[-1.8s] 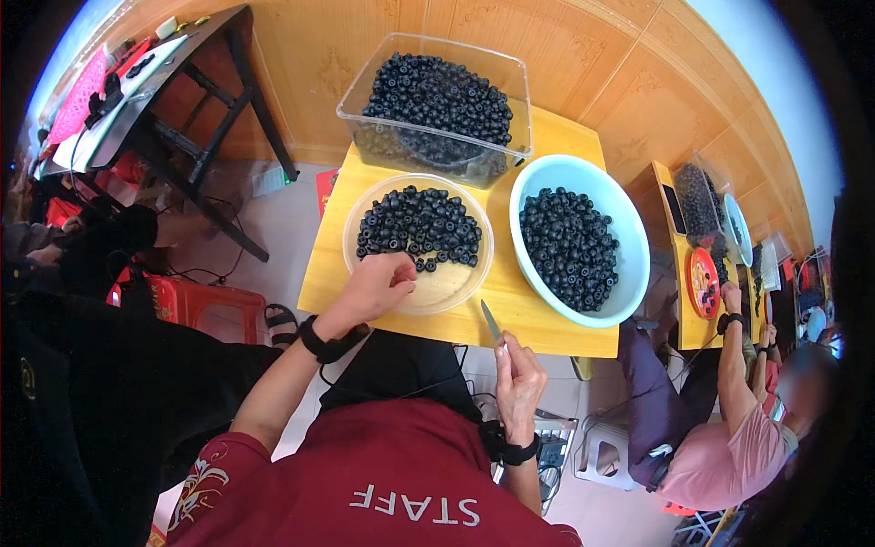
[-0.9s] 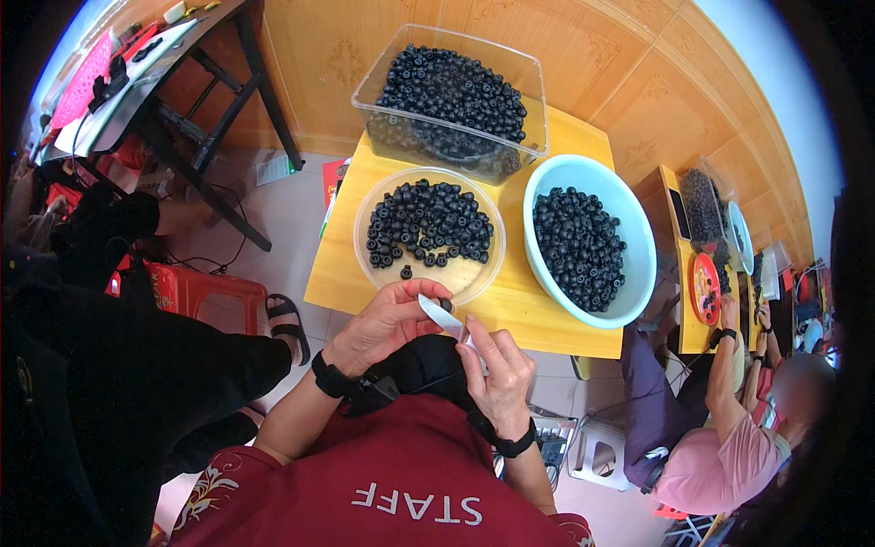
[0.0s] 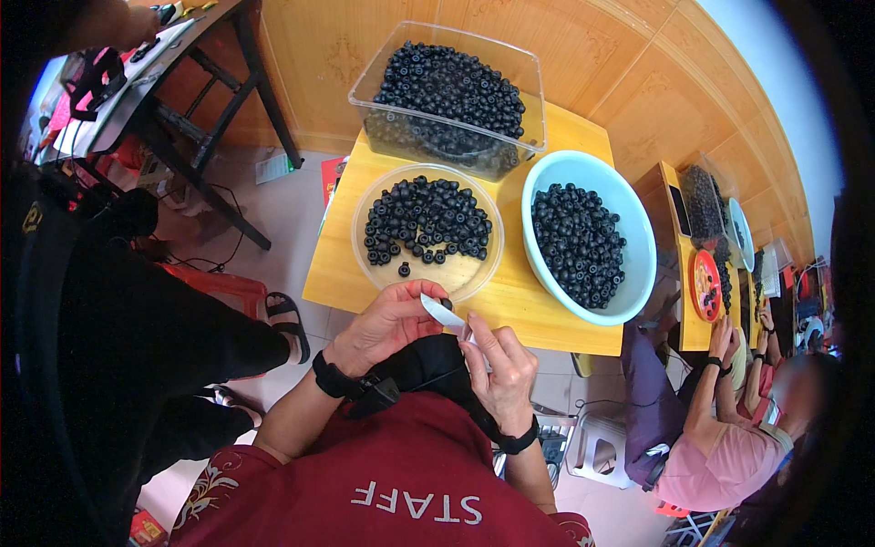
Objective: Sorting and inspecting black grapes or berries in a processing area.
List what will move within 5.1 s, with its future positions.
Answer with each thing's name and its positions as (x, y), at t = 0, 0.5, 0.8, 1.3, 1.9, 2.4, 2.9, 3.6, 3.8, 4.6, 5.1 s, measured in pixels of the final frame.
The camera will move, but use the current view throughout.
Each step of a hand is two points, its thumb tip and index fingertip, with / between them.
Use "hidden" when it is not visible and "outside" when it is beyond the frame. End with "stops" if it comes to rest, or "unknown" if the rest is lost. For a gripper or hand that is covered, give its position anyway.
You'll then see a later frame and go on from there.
small metal knife: (458, 324) (508, 305) (523, 326) (515, 334) (490, 324) (490, 313) (462, 314) (472, 303) (498, 300) (506, 342) (512, 339)
small black berry-like piece: (446, 304) (445, 308) (487, 269) hidden hidden hidden hidden hidden hidden hidden hidden
small black berry-like piece: hidden hidden hidden hidden hidden (437, 279) (452, 295) (442, 308) (442, 307) hidden hidden
left hand: (429, 299)/(440, 293) (433, 307)/(444, 302) (480, 267)/(485, 262) (429, 257)/(436, 249) (400, 269)/(409, 259) (428, 278)/(436, 268) (434, 294)/(450, 282) (431, 305)/(437, 297) (430, 306)/(436, 298) (509, 262)/(503, 252) (498, 278)/(504, 260)
right hand: (463, 345)/(473, 316) (515, 328)/(520, 309) (528, 347)/(532, 332) (522, 355)/(526, 339) (499, 346)/(502, 328) (495, 334)/(503, 312) (468, 337)/(478, 308) (481, 327)/(487, 301) (507, 321)/(512, 301) (512, 362)/(517, 347) (520, 363)/(523, 349)

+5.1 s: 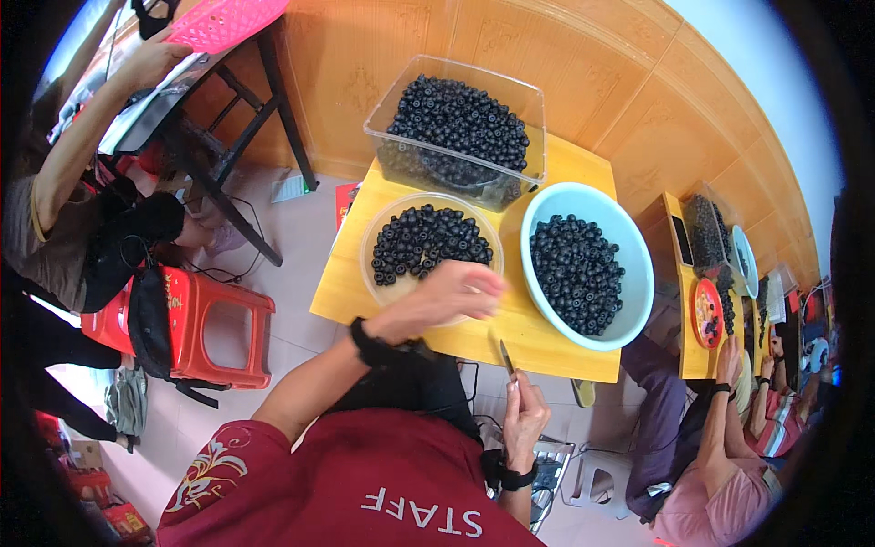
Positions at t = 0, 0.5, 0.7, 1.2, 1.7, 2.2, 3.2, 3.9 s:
small metal knife: (507, 362) (490, 358) (493, 360) (489, 335) (443, 337) (466, 329) (506, 314) (627, 355)
small black berry-like piece: hidden hidden hidden (422, 292) (435, 316) (432, 318) (431, 193) hidden
left hand: (493, 301)/(500, 285) (393, 276)/(393, 276) (395, 277)/(397, 276) (416, 291)/(428, 283) (420, 317)/(436, 304) (416, 320)/(426, 307) (414, 193)/(425, 179) (592, 250)/(587, 228)
right hand: (514, 385)/(518, 372) (498, 377)/(500, 364) (501, 379)/(504, 365) (497, 359)/(501, 340) (448, 358)/(457, 329) unknown

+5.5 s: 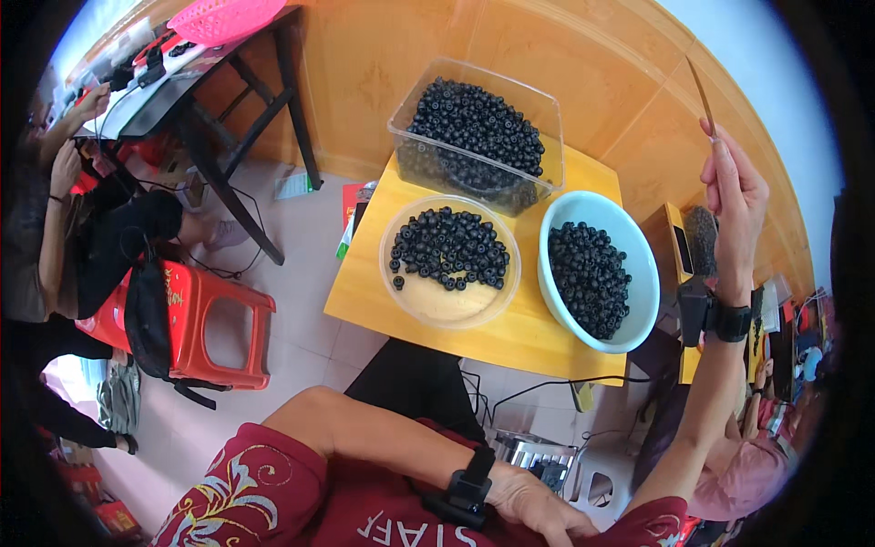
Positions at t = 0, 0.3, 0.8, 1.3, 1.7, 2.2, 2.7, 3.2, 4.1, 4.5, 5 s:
small metal knife: (708, 116) (681, 121) (666, 149) (606, 287) (545, 327) (531, 330) (518, 337) (478, 316) (457, 330) (454, 333) (495, 315)
small black berry-like piece: hidden hidden hidden hidden hidden hidden (450, 284) (441, 300) (449, 313) stops
left hand: outside outside/(612, 546) (607, 501)/(573, 514) (434, 289)/(436, 281) (418, 258)/(435, 237) (408, 290)/(418, 268) (445, 292)/(443, 279) (429, 312)/(437, 290) (433, 316)/(441, 302) stops
right hand: (714, 142)/(702, 121) (692, 150)/(679, 129) (674, 176)/(662, 158) (615, 320)/(605, 299) (549, 354)/(545, 335) (537, 347)/(531, 332) (521, 351)/(518, 335) (486, 343)/(491, 317) (465, 353)/(473, 321) (464, 351)/(470, 321) (502, 339)/(506, 316)

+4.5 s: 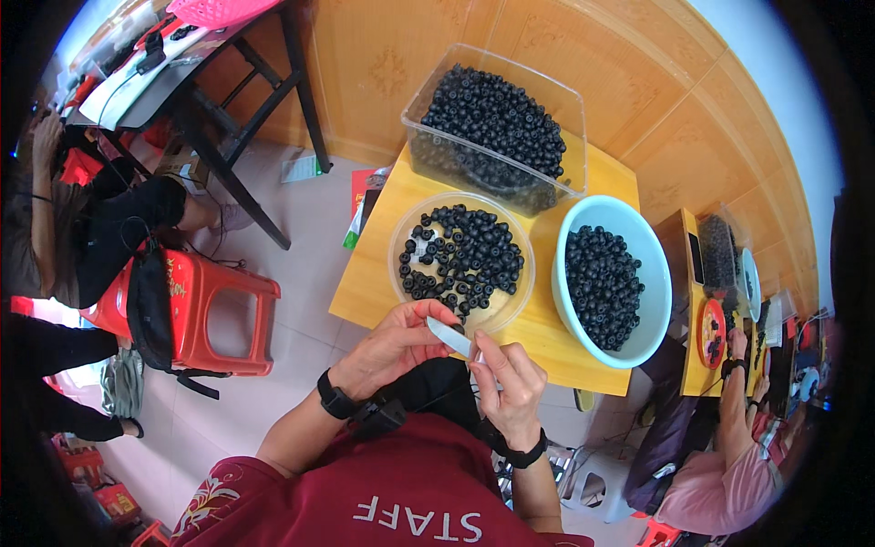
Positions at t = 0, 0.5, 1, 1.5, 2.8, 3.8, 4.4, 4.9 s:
small metal knife: (462, 345) (505, 326) (508, 342) (556, 353) (551, 342) (473, 340) (471, 342) (510, 327)
small black berry-like piece: (457, 330) (455, 329) (445, 307) hidden hidden hidden hidden hidden
small black berry-like piece: hidden hidden hidden hidden (484, 302) (471, 325) (466, 323) (460, 321)
left hand: (441, 333)/(450, 317) (441, 328)/(453, 315) (450, 316)/(444, 300) (529, 306)/(530, 302) (474, 308)/(476, 296) (457, 327)/(463, 312) (451, 331)/(454, 322) (450, 323)/(460, 307)
right hand: (471, 363)/(480, 335) (511, 350)/(517, 329) (513, 365)/(522, 345) (556, 373)/(563, 353) (549, 366)/(554, 345) (478, 361)/(490, 332) (487, 353)/(492, 329) (517, 350)/(522, 331)

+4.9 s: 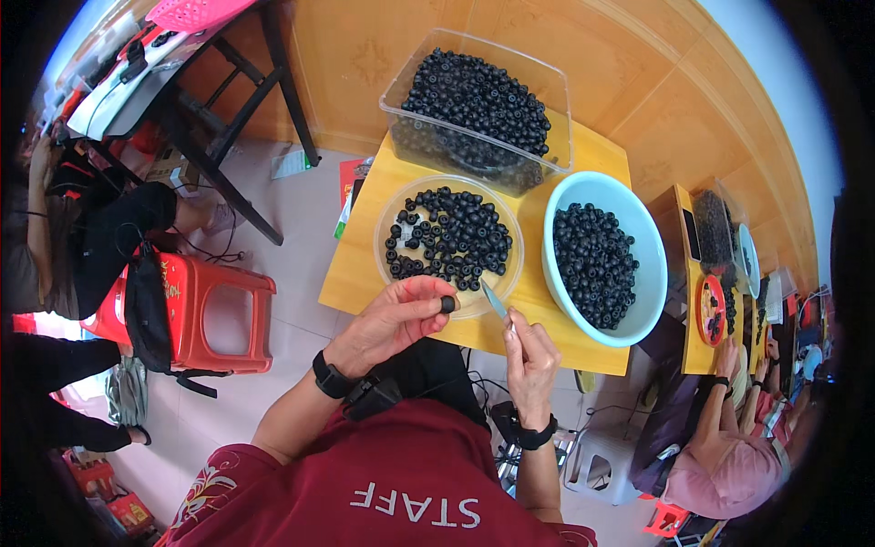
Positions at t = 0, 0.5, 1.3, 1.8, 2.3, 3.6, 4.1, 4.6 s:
small metal knife: (502, 309) (531, 327) (576, 322) (548, 326) (511, 314) (487, 302) (542, 320) (604, 349)
small black berry-like piece: hidden hidden (448, 305) (448, 304) (453, 299) (448, 319) (470, 297) hidden
left hand: (437, 306)/(446, 290) (469, 282)/(463, 274) (454, 288)/(461, 281) (450, 314)/(448, 304) (452, 307)/(460, 298) (438, 312)/(445, 304) (471, 304)/(472, 290) (598, 290)/(589, 253)
right hand: (510, 332)/(514, 313) (537, 349)/(541, 330) (571, 354)/(577, 335) (546, 347)/(552, 326) (516, 338)/(522, 316) (494, 328)/(499, 305) (545, 345)/(551, 326) (597, 367)/(606, 346)

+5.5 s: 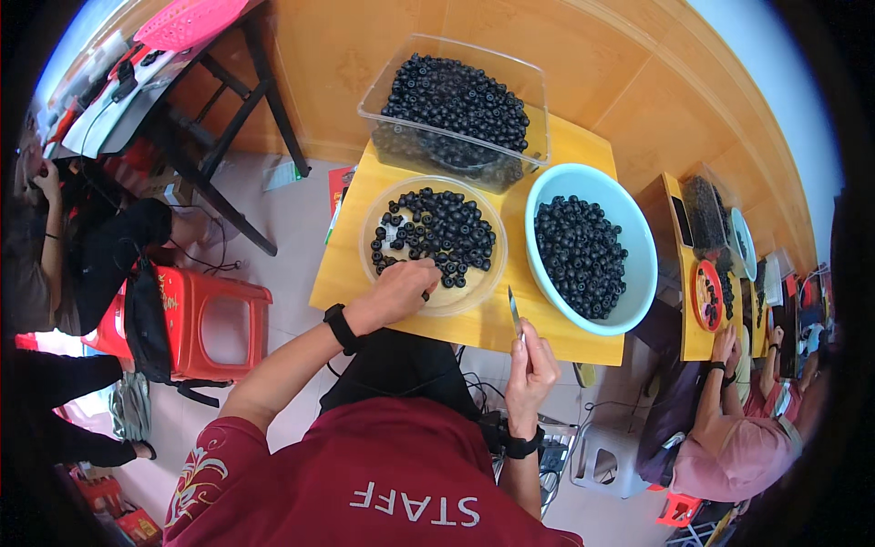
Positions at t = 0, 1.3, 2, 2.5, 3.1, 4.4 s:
small metal knife: (517, 319) (448, 315) (494, 298) (534, 321) (565, 319) (464, 316)
small black berry-like piece: (425, 294) (443, 299) (432, 306) hidden hidden hidden
left hand: (420, 295)/(425, 289) (427, 300)/(437, 287) (422, 303)/(428, 296) (463, 286)/(455, 277) (471, 289)/(479, 279) (434, 295)/(445, 281)
right hand: (522, 341)/(525, 321) (456, 336)/(464, 307) (505, 321)/(508, 301) (535, 342)/(539, 322) (564, 346)/(569, 325) (470, 335)/(477, 308)

